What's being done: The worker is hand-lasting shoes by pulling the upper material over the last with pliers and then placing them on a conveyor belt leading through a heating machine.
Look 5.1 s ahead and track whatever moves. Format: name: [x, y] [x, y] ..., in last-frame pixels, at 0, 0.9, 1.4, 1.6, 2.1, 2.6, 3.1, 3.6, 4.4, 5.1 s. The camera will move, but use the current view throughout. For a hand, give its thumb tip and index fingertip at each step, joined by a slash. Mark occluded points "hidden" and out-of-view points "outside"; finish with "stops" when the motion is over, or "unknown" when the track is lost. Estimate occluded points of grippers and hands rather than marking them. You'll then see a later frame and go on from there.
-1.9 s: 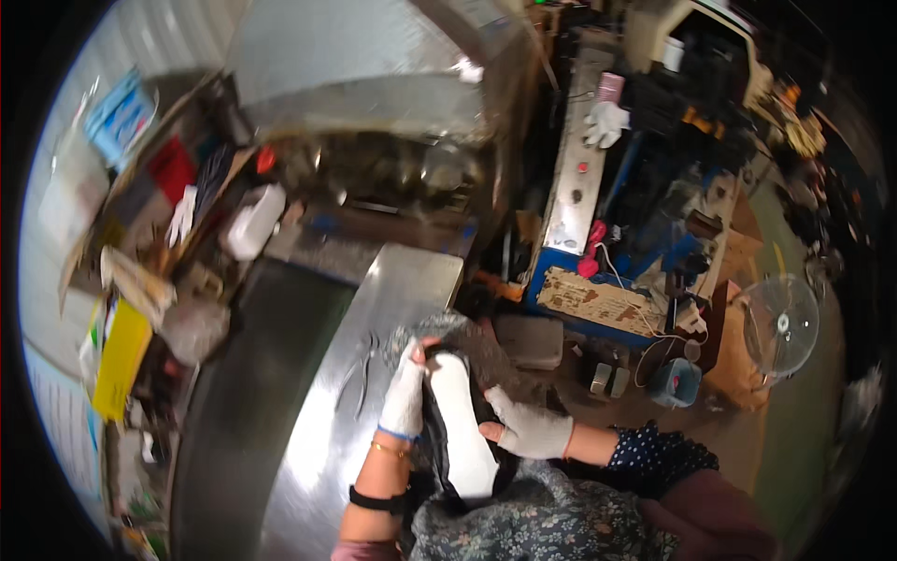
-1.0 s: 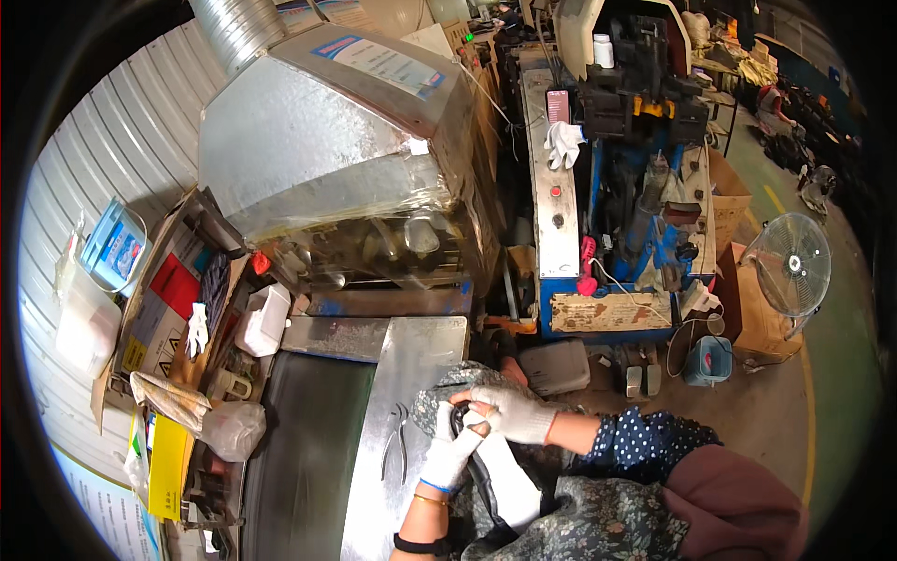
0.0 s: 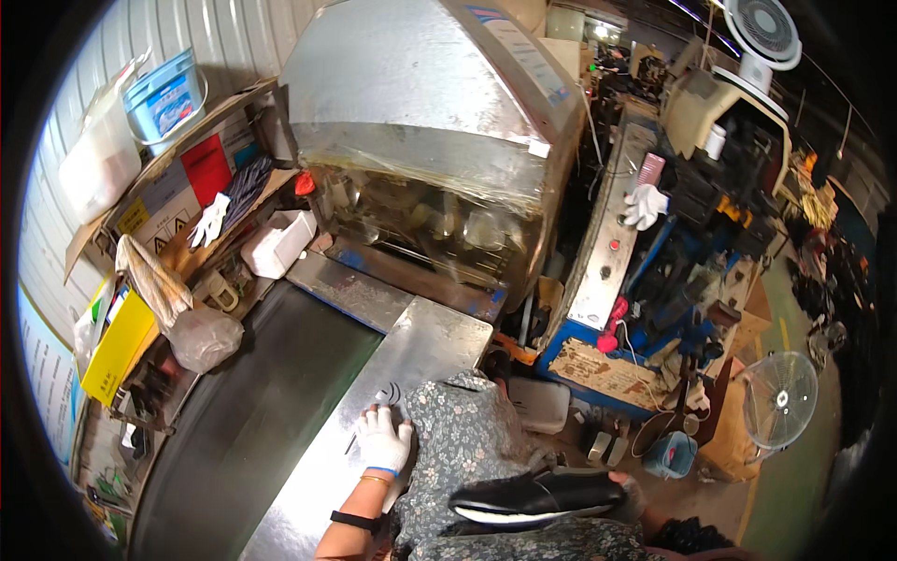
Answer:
black shoe on last with white insole: hidden [187, 554] [187, 554] [187, 554] [187, 554] [187, 554] [187, 554] [187, 554] [197, 550] [242, 478]
left hand: [407, 424]/[388, 409] [423, 417]/[413, 402] outside/[316, 558] outside outside [347, 560]/outside outside outside [219, 558]/outside [244, 501]/[208, 490]
right hand: [611, 473]/[585, 480] [453, 446]/[449, 429] [459, 375]/[466, 377] [442, 377]/[452, 375] [422, 380]/[430, 382] [413, 380]/[418, 385] [446, 377]/[444, 385] [505, 366]/[499, 370] [493, 364]/[489, 355] [507, 373]/[502, 356]

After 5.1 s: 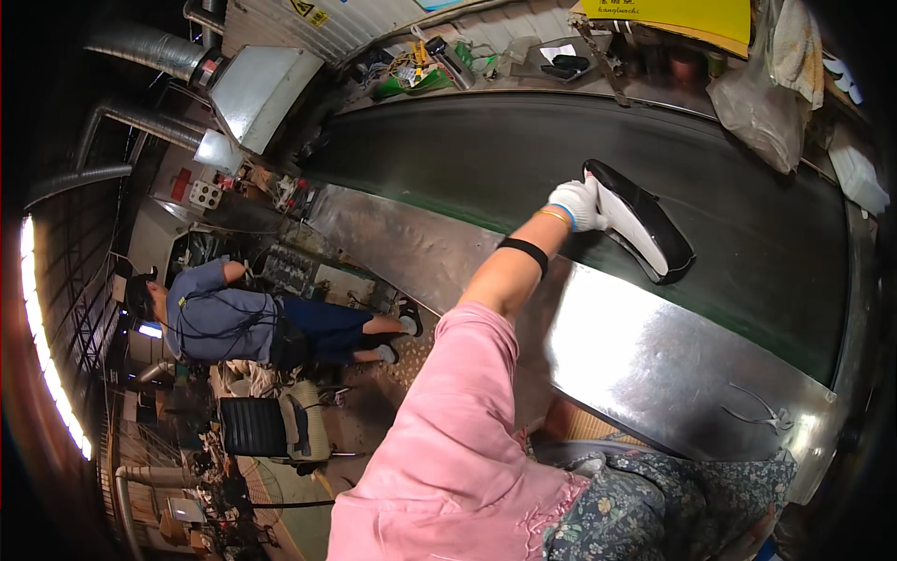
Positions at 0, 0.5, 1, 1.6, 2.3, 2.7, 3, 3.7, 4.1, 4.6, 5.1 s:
black shoe on last with white insole: [639, 220] [649, 222] [649, 222] [649, 222] [656, 227] [660, 227] [662, 225] [680, 238] [764, 293] outside outside
left hand: [609, 227]/[590, 174] [674, 326]/[679, 281] [667, 333]/[669, 291] [664, 338]/[670, 294] [665, 336]/[669, 294] [663, 334]/[665, 294] [661, 336]/[666, 294] [665, 328]/[663, 292] [664, 312]/[658, 282] [759, 539]/[751, 553] [751, 540]/[753, 546]
right hand: [765, 517]/[779, 506] [765, 515]/[782, 503] [817, 404]/[824, 385] [693, 283]/[689, 239] [701, 285]/[697, 243] [704, 287]/[700, 243] [709, 289]/[704, 248] [739, 267]/[748, 242] [833, 301]/[830, 244] outside outside

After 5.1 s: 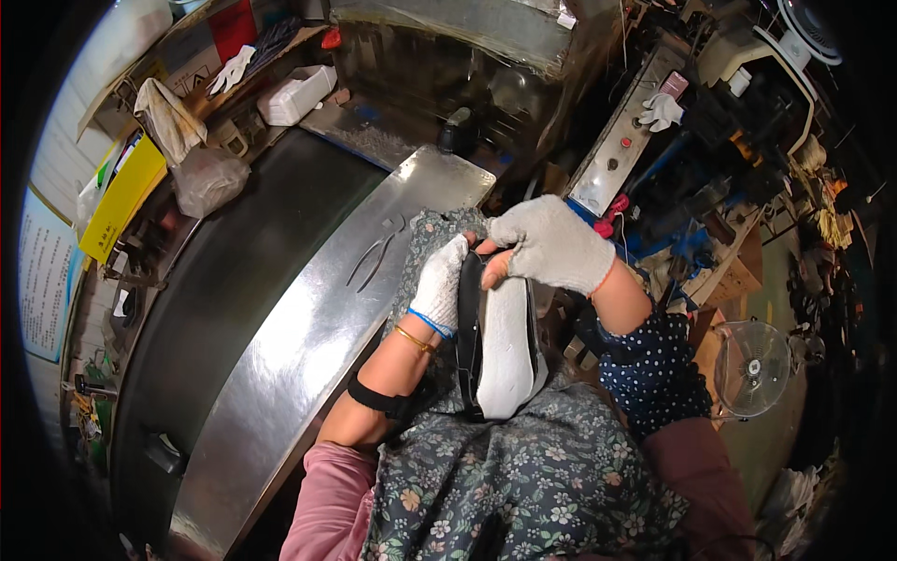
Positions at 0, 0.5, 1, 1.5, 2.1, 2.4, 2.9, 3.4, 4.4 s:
black shoe on last with white insole: [502, 337] [487, 306] [482, 308] [486, 317] [454, 328] [452, 323] [449, 331] [450, 317] [492, 319]
left hand: [461, 240]/[478, 234] [462, 253]/[445, 228] [451, 287]/[435, 264] [443, 280]/[431, 258] [412, 280]/[403, 289] [417, 307]/[403, 293] [429, 230]/[447, 239] [440, 269]/[442, 252] [518, 296]/[482, 253]
right hand: [490, 282]/[489, 244] [507, 315]/[506, 323] [468, 305]/[489, 310] [492, 335]/[494, 319] [453, 324]/[463, 288] [454, 331]/[470, 291] [468, 341]/[477, 298] [456, 259]/[438, 261] [500, 246]/[483, 251]

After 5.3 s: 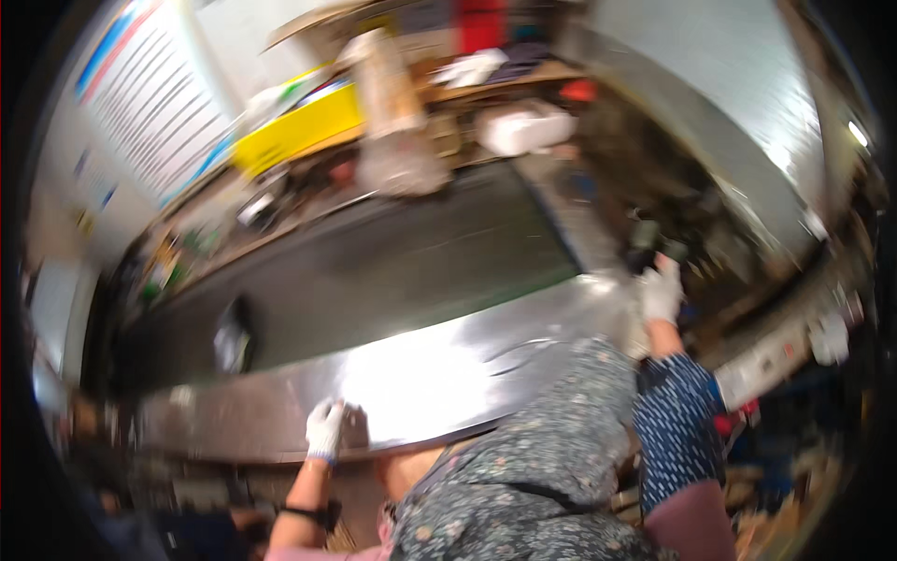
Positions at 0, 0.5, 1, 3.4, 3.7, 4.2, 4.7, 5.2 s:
black shoe on last with white insole: [642, 241] [643, 229] [643, 216] stops
black shoe on last with white insole: [233, 335] [241, 339] [282, 305] [581, 489] [575, 484] [557, 465] [556, 477] [548, 482]
left hand: [341, 403]/[346, 410] [237, 365]/[222, 367] [281, 324]/[274, 299] [587, 442]/[602, 405] [582, 425]/[592, 395] [551, 416]/[539, 403] [517, 454]/[496, 450] [562, 392]/[578, 393]
right hand: [650, 272]/[660, 256] [583, 450]/[582, 431] [575, 453]/[577, 435] [615, 467]/[594, 470] [579, 452]/[584, 459] [549, 464]/[593, 436] [550, 464]/[589, 440] [537, 489]/[591, 453]

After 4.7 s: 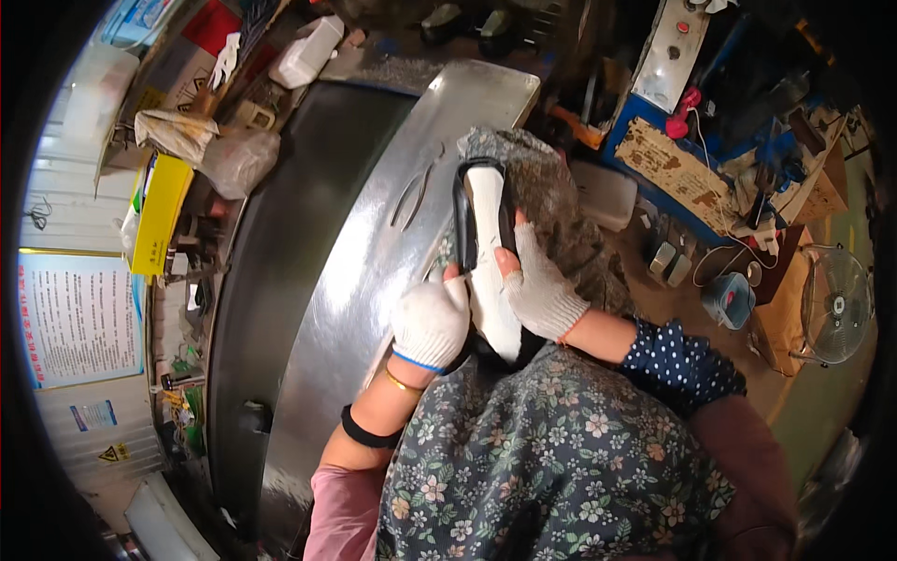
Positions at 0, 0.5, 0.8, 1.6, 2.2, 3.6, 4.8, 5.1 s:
black shoe on last with white insole: [489, 262] [493, 275] [497, 274] [496, 266] [461, 272] [407, 310] [407, 316] [413, 318]
metal lasting pliers: [418, 187] [418, 187] [418, 187] [418, 187] [418, 187] [381, 128] [382, 245] [399, 276]
left hand: [457, 274]/[443, 286] [433, 187]/[468, 182] [476, 177]/[485, 175] [480, 198]/[472, 180] [497, 335]/[465, 281] [430, 351]/[409, 320] [432, 350]/[418, 326] [442, 373]/[422, 329]
right hand: [496, 261]/[523, 215] [505, 292]/[531, 224] [508, 164]/[484, 164] [492, 183]/[476, 180] [450, 212]/[433, 189] [401, 180]/[387, 147] [411, 251]/[401, 234] [448, 270]/[435, 258]

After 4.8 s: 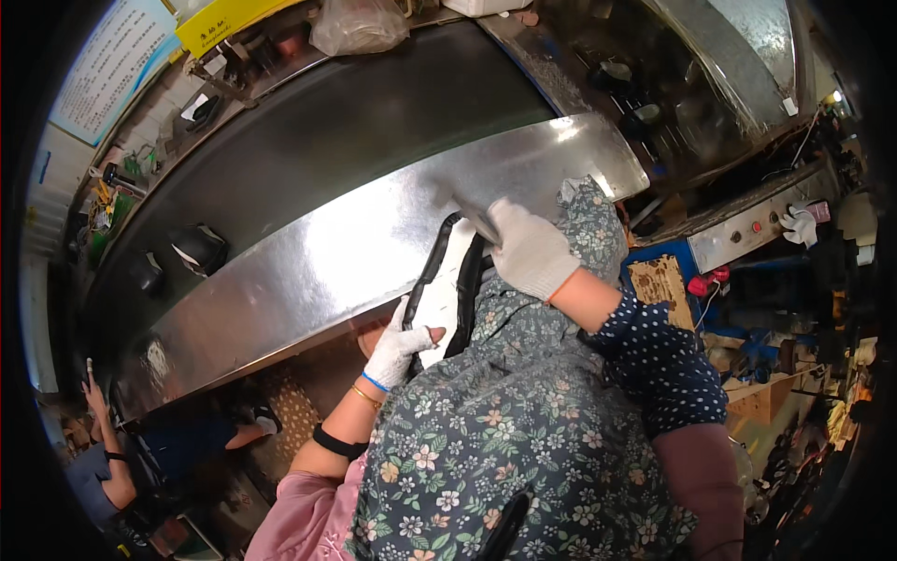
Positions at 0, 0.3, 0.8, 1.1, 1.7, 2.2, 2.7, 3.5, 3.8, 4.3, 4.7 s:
black shoe on last with white insole: [446, 292] [448, 296] [453, 284] [450, 280] [638, 166] [675, 150] [655, 141] stops
black shoe on last with white insole: [199, 250] [199, 250] [199, 250] [199, 250] [199, 250] [199, 250] [236, 212] [466, 140] [746, 401] [732, 421] [695, 375]
metal lasting pliers: [472, 215] [460, 250] [429, 315] [473, 171] [501, 193] stops
left hand: [441, 335]/[430, 301] [434, 359]/[430, 306] [442, 352]/[437, 321] [437, 350]/[430, 301] [457, 213]/[466, 166] [398, 241]/[400, 218] [233, 230]/[226, 228] [369, 171]/[394, 165] [559, 229]/[577, 226] [584, 235]/[591, 223] [561, 237]/[568, 211]
right hand: [498, 241]/[498, 220] [509, 277]/[505, 260] [482, 313]/[471, 299] [500, 199]/[512, 183] [672, 202]/[656, 186] [647, 151]/[669, 156] [638, 331]/[637, 324] [634, 215]/[634, 196] [609, 243]/[617, 217] [597, 276]/[598, 249] [603, 289]/[586, 292]

